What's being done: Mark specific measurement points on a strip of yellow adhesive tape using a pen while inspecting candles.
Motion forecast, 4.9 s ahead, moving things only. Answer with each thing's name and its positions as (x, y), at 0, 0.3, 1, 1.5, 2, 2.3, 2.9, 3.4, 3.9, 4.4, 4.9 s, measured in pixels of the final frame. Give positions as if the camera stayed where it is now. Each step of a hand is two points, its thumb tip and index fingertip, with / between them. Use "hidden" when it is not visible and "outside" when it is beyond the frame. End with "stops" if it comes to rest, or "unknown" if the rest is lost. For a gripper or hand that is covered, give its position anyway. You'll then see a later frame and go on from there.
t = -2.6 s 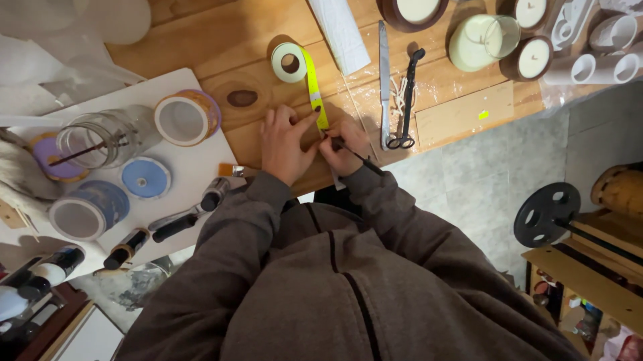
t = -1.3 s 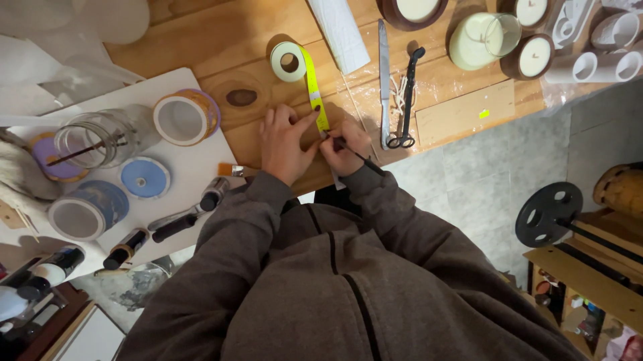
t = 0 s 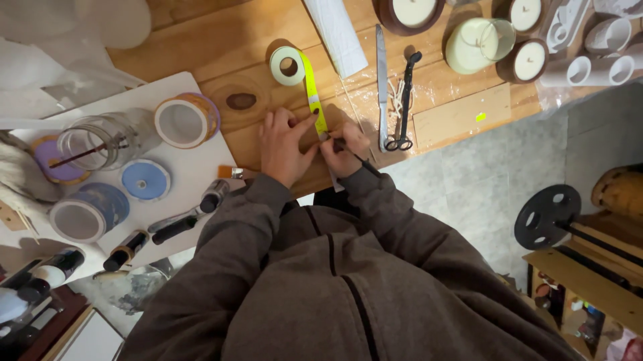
roll of yellow adhesive labels: (293, 68) (292, 66) (293, 69) (296, 62) (291, 67) (296, 61) (281, 38) hidden hidden hidden (269, 55)
pen with black cap: (356, 157) (351, 145) (351, 107) stops
gold polka-dot candle: hidden hidden outside outside outside outside outside (356, 18) (351, 40) (363, 78) outside
left hand: (316, 146)/(317, 115) (316, 146)/(314, 111) (322, 132)/(310, 110) (313, 98)/(296, 95) (306, 101)/(291, 95) (306, 97)/(291, 90) (314, 64)/(293, 59) (388, 96)/(367, 25) (346, 107)/(383, 64) (377, 168)/(384, 114) (273, 53)/(242, 25)
right hand: (327, 137)/(335, 134) (338, 135)/(342, 132) (327, 146)/(338, 141) (333, 126)/(344, 120) (328, 124)/(326, 117) (331, 121)/(330, 116) outside (480, 151)/outside (412, 211)/(440, 216) (391, 225)/(590, 73) outside

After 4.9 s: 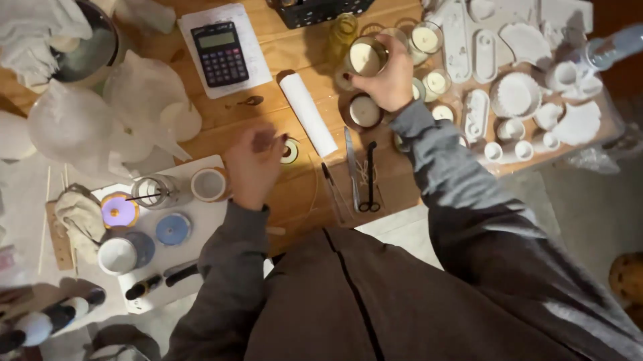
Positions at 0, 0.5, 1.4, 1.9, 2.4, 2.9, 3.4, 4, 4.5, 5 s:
roll of yellow adhesive labels: (289, 151) (289, 151) (288, 152) (291, 153) (309, 141) (299, 148) stops
large round brown candle: (364, 110) (364, 110) (364, 110) (364, 110) (364, 110) (386, 107) (376, 109) (329, 149) (350, 174) (384, 128)
left hand: (287, 140)/(272, 128) (315, 178)/(306, 180) (299, 179)/(302, 187) (305, 181)/(305, 187) (349, 149)/(332, 142) (404, 120)/(374, 91) (358, 100)/(378, 93) (301, 146)/(333, 129) (347, 186)/(351, 150) (366, 187)/(347, 146)
right hand: (353, 75)/(377, 38) (344, 77)/(371, 49) (314, 191)/(314, 182) (320, 190)/(318, 185) (374, 171)/(376, 167) (445, 169)/(449, 163) (414, 157)/(422, 152) (339, 187)/(357, 185) (356, 217)/(413, 125) (367, 145)/(400, 107)

